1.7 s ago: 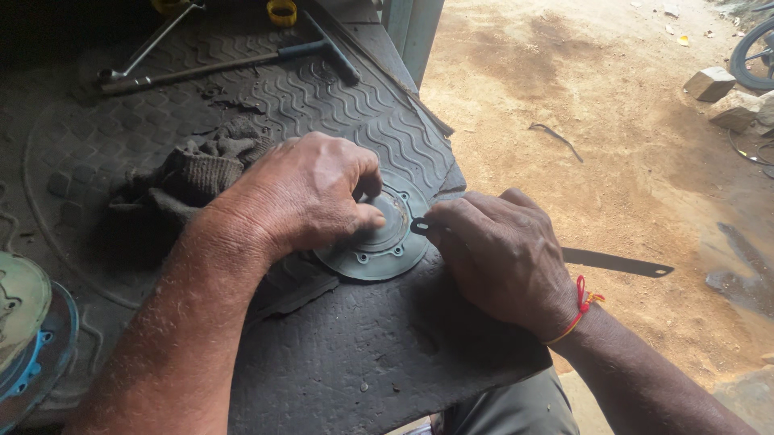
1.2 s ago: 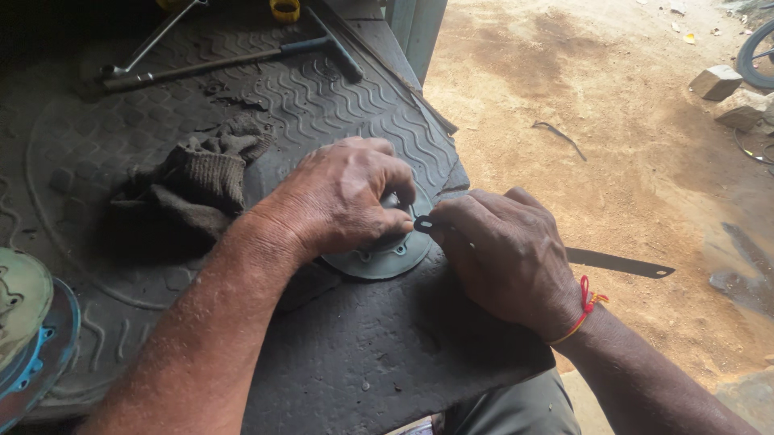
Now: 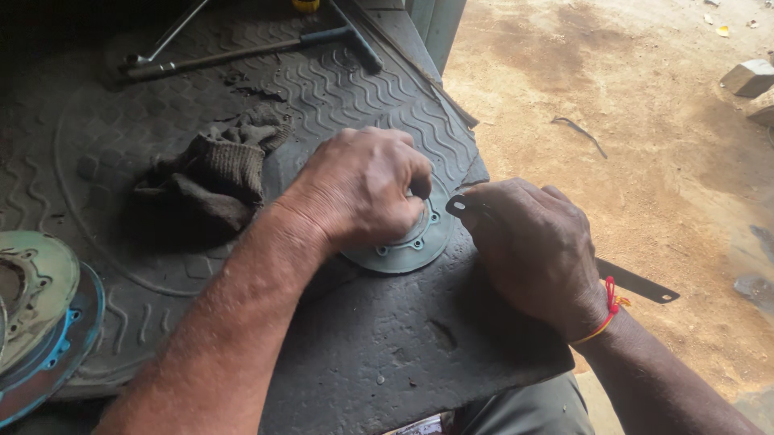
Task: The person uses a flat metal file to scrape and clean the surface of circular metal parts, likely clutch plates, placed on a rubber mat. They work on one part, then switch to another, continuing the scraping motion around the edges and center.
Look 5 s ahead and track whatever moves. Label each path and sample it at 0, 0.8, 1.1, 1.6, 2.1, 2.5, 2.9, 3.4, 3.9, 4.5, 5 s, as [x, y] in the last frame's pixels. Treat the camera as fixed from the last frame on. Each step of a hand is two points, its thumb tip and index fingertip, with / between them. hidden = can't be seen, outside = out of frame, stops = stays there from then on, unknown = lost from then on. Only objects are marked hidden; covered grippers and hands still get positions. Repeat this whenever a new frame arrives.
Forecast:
grey-green metal disc with rusty underside: [397, 222] [395, 224] [392, 226] [397, 222] [393, 226] [395, 223] [395, 230] [391, 226] [384, 225] [353, 153] [340, 186]
black hacksaw blade with rounded ends: [599, 268] [578, 206] [580, 208] [579, 213] [575, 218] [572, 217] [576, 225] [565, 210] [533, 174] [566, 213] [561, 203]
left hand: [405, 198]/[419, 194] [421, 243]/[408, 169] [419, 243]/[404, 178] [413, 244]/[405, 185] [418, 249]/[407, 180] [419, 249]/[409, 175] [417, 252]/[406, 184] [416, 250]/[399, 191] [408, 215]/[390, 179] [346, 133]/[335, 141] [355, 210]/[328, 123]
right hand: [467, 217]/[464, 205] [443, 193]/[440, 190] [442, 206]/[440, 202] [452, 197]/[442, 188] [453, 208]/[446, 199] [446, 212]/[437, 202] [439, 211]/[436, 204] [439, 201]/[433, 193] [410, 186]/[405, 177] [464, 124]/[464, 120] [453, 139]/[443, 137]

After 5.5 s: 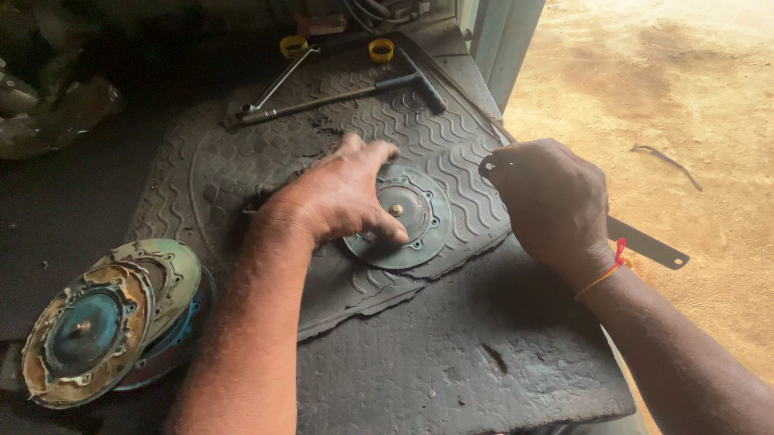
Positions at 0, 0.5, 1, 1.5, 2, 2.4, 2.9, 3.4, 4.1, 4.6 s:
grey-green metal disc with rusty underside: [397, 216] [405, 183] [405, 185] [410, 197] [409, 192] [418, 177] [402, 215] [411, 213] [412, 147] [399, 164]
left hand: [402, 243]/[384, 153] [428, 255]/[444, 202] [383, 166]/[368, 138] [392, 162]/[383, 148] [393, 150]/[389, 147] [431, 194]/[425, 196] [404, 169]/[393, 155] [450, 234]/[425, 152] [405, 107]/[383, 112] [375, 137]/[374, 137]
right hand: [496, 173]/[492, 171] [506, 162]/[504, 157] [510, 165]/[506, 159] [503, 172]/[498, 166] [501, 174]/[493, 169] [503, 173]/[493, 168] [496, 174]/[490, 168] [493, 167]/[495, 157] [491, 166]/[496, 159] [497, 169]/[498, 160]

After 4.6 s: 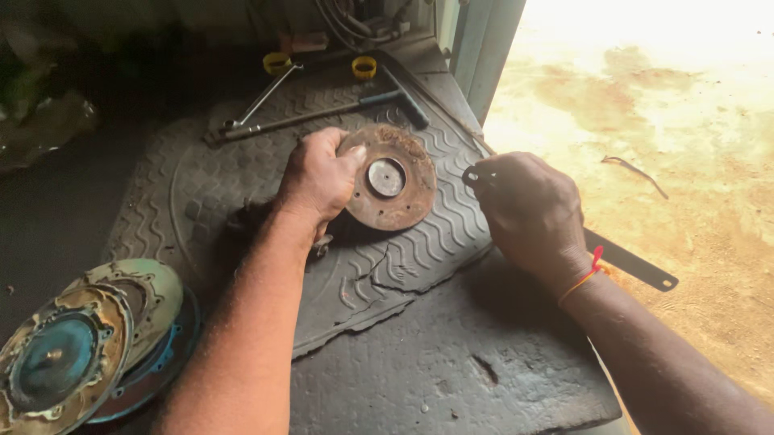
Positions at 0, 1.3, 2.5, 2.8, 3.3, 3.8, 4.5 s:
grey-green metal disc with rusty underside: [385, 178] [230, 175] stops
blue metal disc with orange gasket: [56, 360] [56, 360] [336, 279] [411, 257] [401, 249] [425, 240] [421, 246]
black hacksaw blade with rounded ends: [589, 240] [588, 236] [588, 236] [587, 241] [590, 244] [661, 299] [653, 315]
left hand: [360, 150]/[359, 150] [211, 255]/[148, 193] unknown
right hand: [481, 184]/[481, 174] [477, 183]/[476, 174] [476, 180]/[479, 166] [478, 176]/[481, 164] [483, 171]/[486, 161] [531, 236]/[531, 221] [528, 245]/[533, 230]

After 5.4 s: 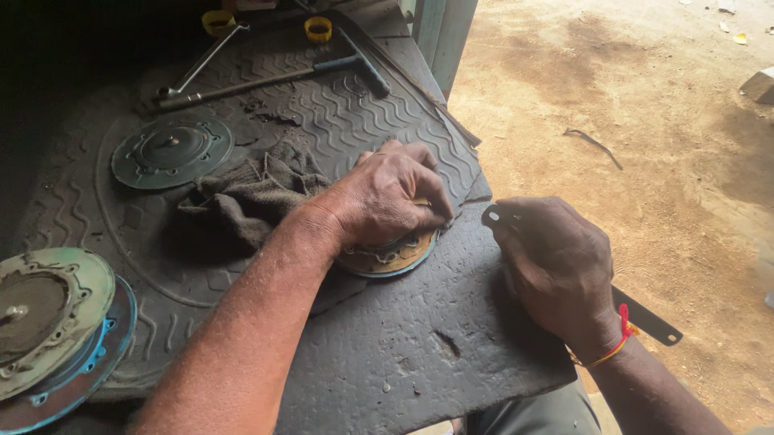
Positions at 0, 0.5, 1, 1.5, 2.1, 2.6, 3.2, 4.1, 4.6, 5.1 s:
blue-grey scraper blade with sharpened tip: hidden hidden hidden hidden hidden hidden [665, 354] [639, 290] [619, 262] [592, 219]
left hand: [444, 231]/[449, 220] [424, 160]/[426, 166] [401, 237]/[406, 168] [406, 253]/[387, 168] [389, 245]/[381, 171] stops
right hand: [493, 227]/[498, 212] [493, 228]/[496, 213] [486, 258]/[468, 225] [484, 271]/[476, 226] [602, 275]/[549, 234] [593, 283]/[578, 238] [557, 260]/[547, 210] [471, 253]/[464, 230] [456, 219]/[453, 216] [442, 201]/[433, 195]

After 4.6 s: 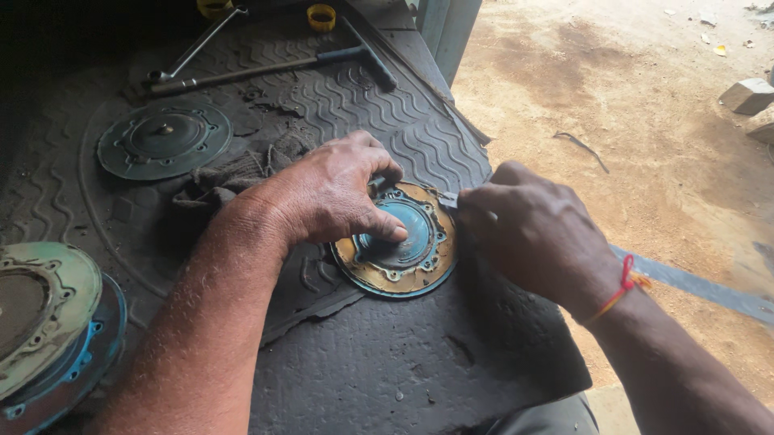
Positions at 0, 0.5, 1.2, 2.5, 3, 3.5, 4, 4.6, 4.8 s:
blue-grey scraper blade with sharpened tip: [639, 265] [612, 219] [623, 218] [609, 190] [591, 202] [672, 248] [657, 261] [633, 295] [634, 302]
left hand: [405, 242]/[395, 169] [407, 241]/[396, 167] [413, 215]/[400, 168] [415, 215]/[392, 167] [412, 219]/[390, 169] [413, 213]/[388, 165] [412, 213]/[388, 166] [407, 243]/[395, 213] [400, 235]/[392, 213]
right hand: [470, 216]/[465, 213] [455, 197]/[445, 191] [457, 200]/[447, 196] [430, 187]/[424, 189] [431, 199]/[420, 192] [486, 235]/[476, 225] [494, 212]/[484, 205] [499, 238]/[497, 219] [499, 239]/[500, 218]

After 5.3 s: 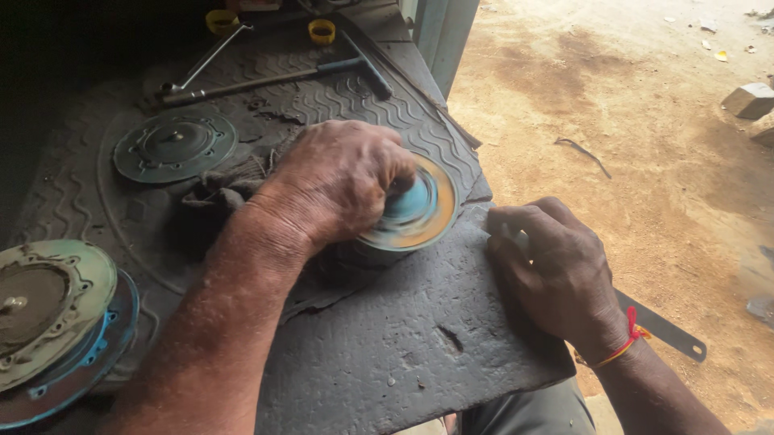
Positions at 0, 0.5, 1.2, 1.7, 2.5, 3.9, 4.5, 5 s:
blue-grey scraper blade with sharpened tip: [620, 302] [622, 300] [620, 300] [621, 302] [621, 300] [609, 242] [604, 250] [590, 249]
left hand: [397, 182]/[402, 194] [396, 193]/[371, 184] [402, 190]/[382, 185] [393, 175]/[377, 170] [394, 180]/[394, 173] [372, 205]/[368, 164] [372, 204]/[366, 163] [379, 202]/[371, 160]
right hand: [493, 239]/[492, 217] [495, 240]/[496, 216] [492, 239]/[492, 218] [493, 240]/[491, 219] [494, 241]/[490, 219] [452, 256]/[438, 249] [439, 260]/[421, 252] [423, 266]/[405, 255]

